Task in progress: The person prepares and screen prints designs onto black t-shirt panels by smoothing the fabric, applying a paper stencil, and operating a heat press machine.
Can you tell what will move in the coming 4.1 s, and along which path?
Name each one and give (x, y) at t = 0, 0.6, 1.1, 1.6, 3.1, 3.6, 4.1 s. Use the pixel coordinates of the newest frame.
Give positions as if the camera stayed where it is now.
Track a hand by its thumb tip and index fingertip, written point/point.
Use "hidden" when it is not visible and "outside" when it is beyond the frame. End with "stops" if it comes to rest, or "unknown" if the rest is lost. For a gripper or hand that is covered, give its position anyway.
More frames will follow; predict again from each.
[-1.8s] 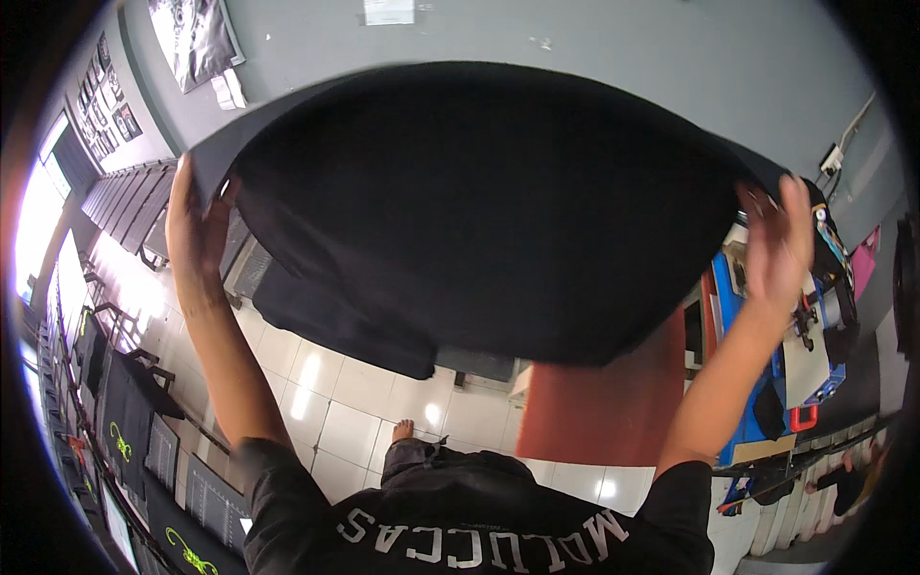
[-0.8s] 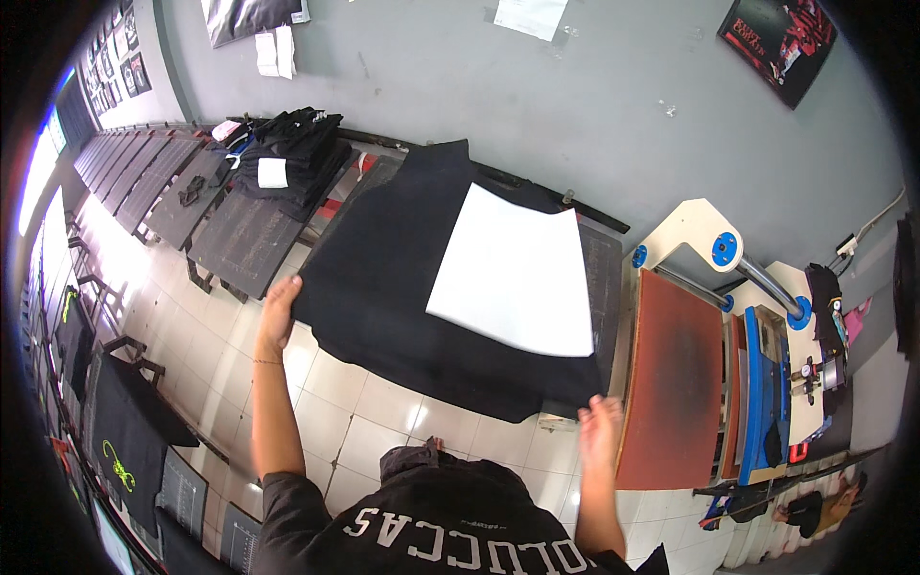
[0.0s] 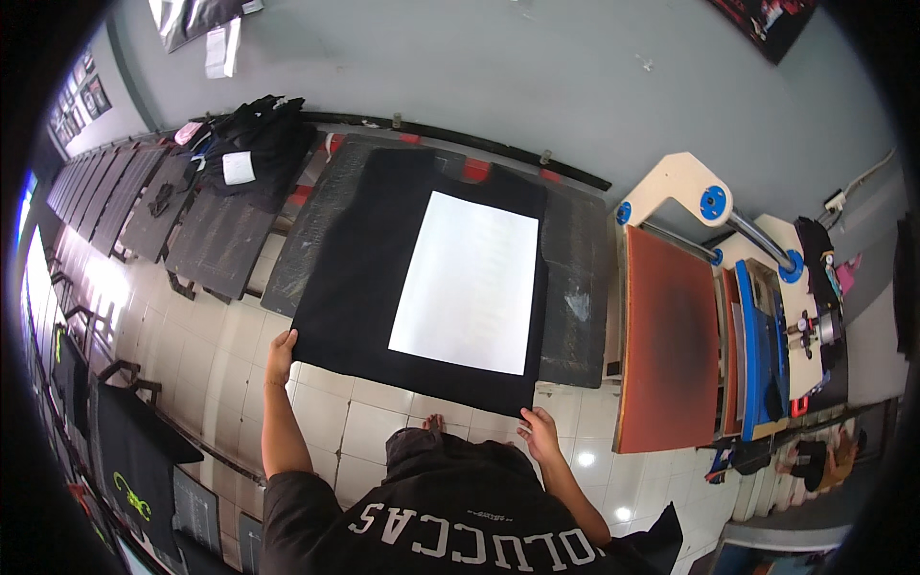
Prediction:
black t-shirt panel with neon lettering: (402, 276) (475, 287) stops
black t-shirt panel with neon lettering: hidden outside outside outside (780, 569) (762, 343) (827, 356)
white paper sheet: (467, 285) (504, 289) stops
left hand: (295, 329)/(299, 342) (412, 311)/(412, 302) (644, 505)/(640, 505) (634, 537)/(632, 532) (705, 496)/(710, 493) (758, 175)/(738, 163) (749, 321)/(753, 305)
right hand: (523, 409)/(525, 412) (581, 461)/(572, 462) (615, 543)/(610, 545) (624, 548)/(620, 547) unknown

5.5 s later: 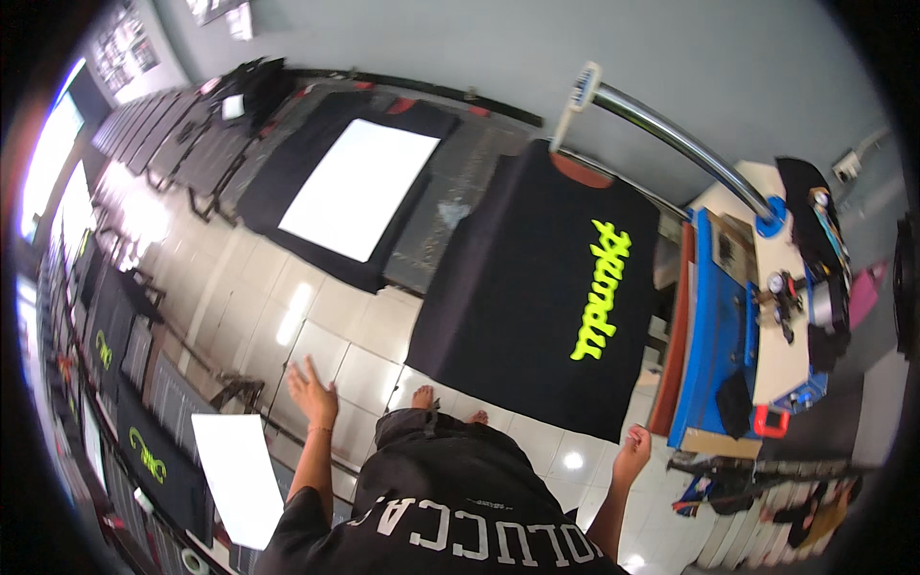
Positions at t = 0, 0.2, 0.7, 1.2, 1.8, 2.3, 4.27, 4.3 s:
white paper sheet: (239, 474) (235, 479) (382, 309) (633, 335) (652, 336) (652, 336) hidden hidden
left hand: (326, 389)/(302, 359) (272, 434)/(239, 413) (417, 347)/(437, 314) (510, 343)/(542, 357) (516, 363)/(545, 352) (552, 400)/(575, 360) (571, 389)/(568, 385) (572, 388)/(569, 384)
right hand: (629, 437)/(630, 428) (620, 411)/(620, 398) (550, 379)/(561, 357) (644, 439)/(652, 427) (750, 421)/(760, 424) (735, 425)/(752, 433) (783, 423)/(800, 406) (783, 423)/(801, 407)

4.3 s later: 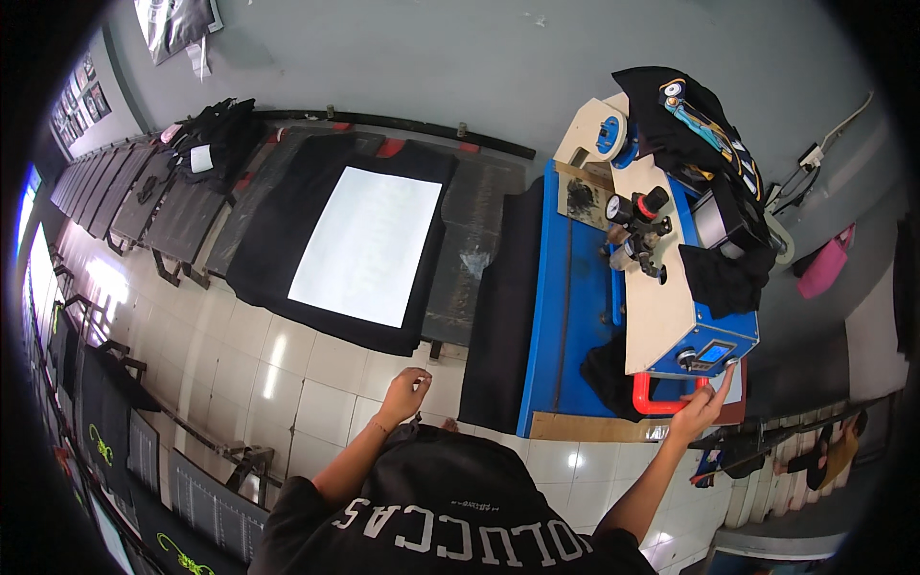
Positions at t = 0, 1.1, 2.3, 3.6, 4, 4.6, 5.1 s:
white paper sheet: (365, 246) (355, 224) (473, 113) (478, 332) (404, 318) (262, 533) (244, 526)
blue and cream heat press head with red handle: (640, 273) (637, 254) stops
left hand: (427, 380)/(428, 376) (325, 301)/(329, 300) (384, 252)/(377, 225) (398, 303)/(423, 302) (293, 351)/(301, 343) outside (230, 528)/(214, 527)
right hand: (709, 389)/(733, 364) (337, 303)/(342, 290) (495, 37)/(504, 37) (655, 337)/(665, 344) (611, 348)/(621, 332) (716, 381)/(707, 371) (725, 396)/(719, 389)

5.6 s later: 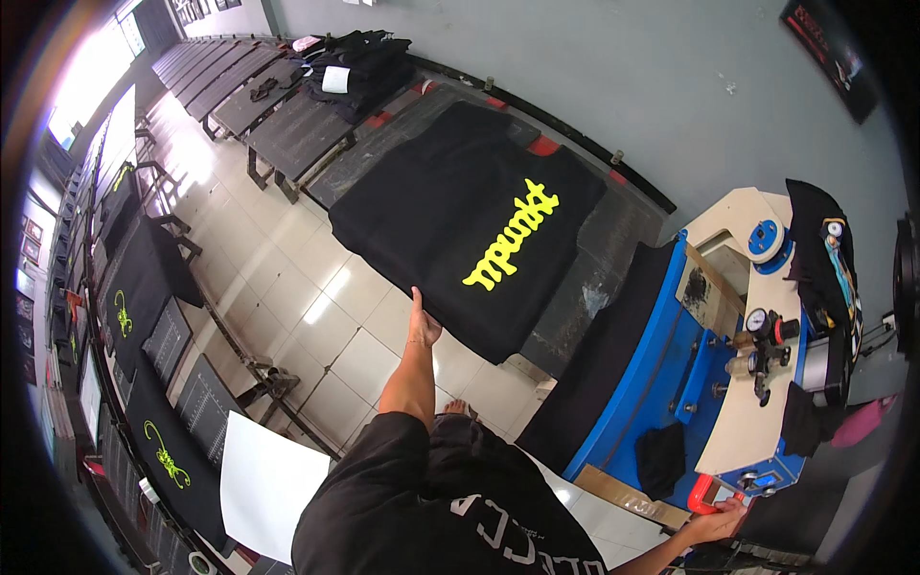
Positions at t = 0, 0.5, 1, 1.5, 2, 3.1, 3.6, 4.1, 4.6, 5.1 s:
black t-shirt panel with neon lettering: (467, 230) (460, 233) (464, 228) (480, 223) stops
black t-shirt panel with neon lettering: (601, 359) (601, 359) (601, 359) (601, 359) (600, 358) (603, 355) (604, 357) (605, 357) (627, 365) (649, 385)
blue and cream heat press head with red handle: (740, 367) (740, 367) (740, 367) (740, 367) (740, 367) (740, 367) (740, 367) (739, 379) (759, 392) (786, 431)
left hand: (412, 289)/(433, 286) (358, 263)/(370, 257) (421, 308)/(434, 300) (479, 367)/(479, 375) (517, 411)/(516, 415) (514, 420)/(513, 423) (514, 420)/(513, 424) (512, 422)/(508, 424) (520, 424)/(516, 427) (517, 417)/(524, 420)
right hand: (747, 506)/(728, 500) (742, 509)/(725, 505) (738, 513)/(725, 506) (725, 518)/(713, 508) (726, 510)/(715, 496) (729, 507)/(713, 497) (729, 507)/(712, 498) (731, 518)/(718, 499) (749, 520)/(736, 508) (763, 504)/(759, 506)

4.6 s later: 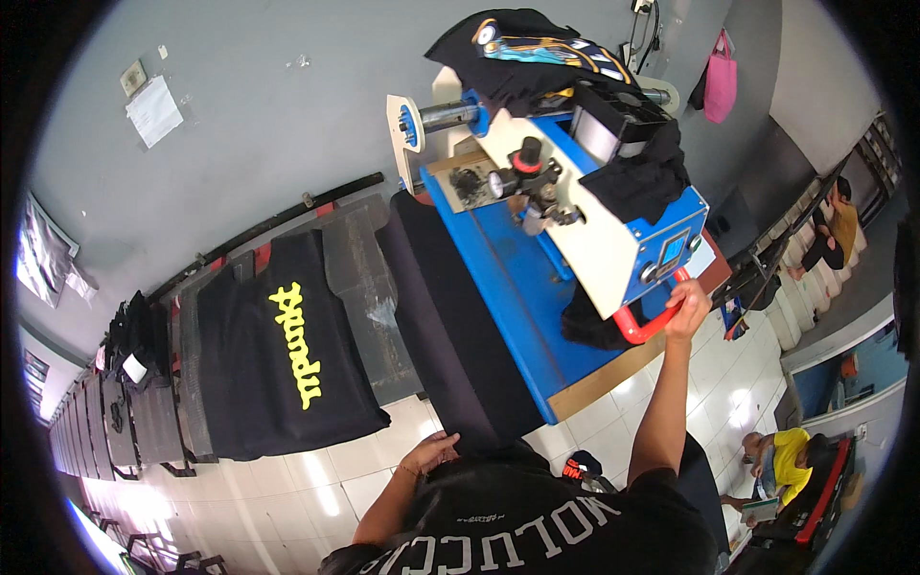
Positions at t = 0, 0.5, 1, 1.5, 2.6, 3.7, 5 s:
black t-shirt panel with neon lettering: (453, 323) (482, 321) (499, 322) (524, 297) (220, 259) (183, 400) (406, 410)
black t-shirt panel with neon lettering: (700, 482) hidden hidden hidden hidden hidden (664, 531)
white paper sheet: hidden (537, 284) (537, 284) (541, 283) (197, 134) (292, 352) (313, 353)
blue and cream heat press head with red handle: (568, 208) (649, 184) (685, 171) (672, 172) stops
left hand: (457, 434)/(462, 436) (444, 436)/(453, 431) (425, 439)/(431, 429) (420, 442)/(428, 433) (76, 293)/(81, 285) (226, 463)/(233, 460) (560, 476)/(561, 472)
right hand: (695, 292)/(675, 294) (706, 247)/(707, 251) (714, 242)/(728, 230) (645, 347)/(645, 353) (269, 70)/(274, 75) (397, 427)/(406, 434) (601, 506)/(606, 507)

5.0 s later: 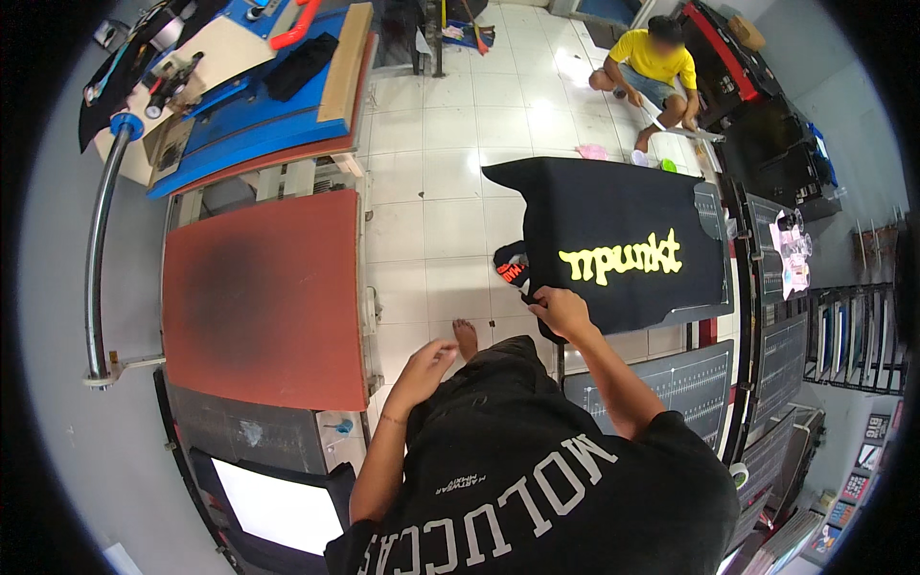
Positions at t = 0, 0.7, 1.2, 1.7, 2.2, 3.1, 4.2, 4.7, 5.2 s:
black t-shirt panel with neon lettering: (618, 241) (617, 233) (606, 218) (158, 241) (77, 356) (243, 331) (227, 368) stops
white paper sheet: hidden hidden hidden hidden hidden (572, 548) (329, 570) (227, 269) (240, 285)
left hand: (454, 355)/(455, 346) (531, 302)/(531, 297) (489, 238)/(499, 214) (116, 507)/(118, 499) unknown
right hand: (531, 309)/(538, 301) (546, 306)/(545, 304) (639, 336)/(641, 326) unknown

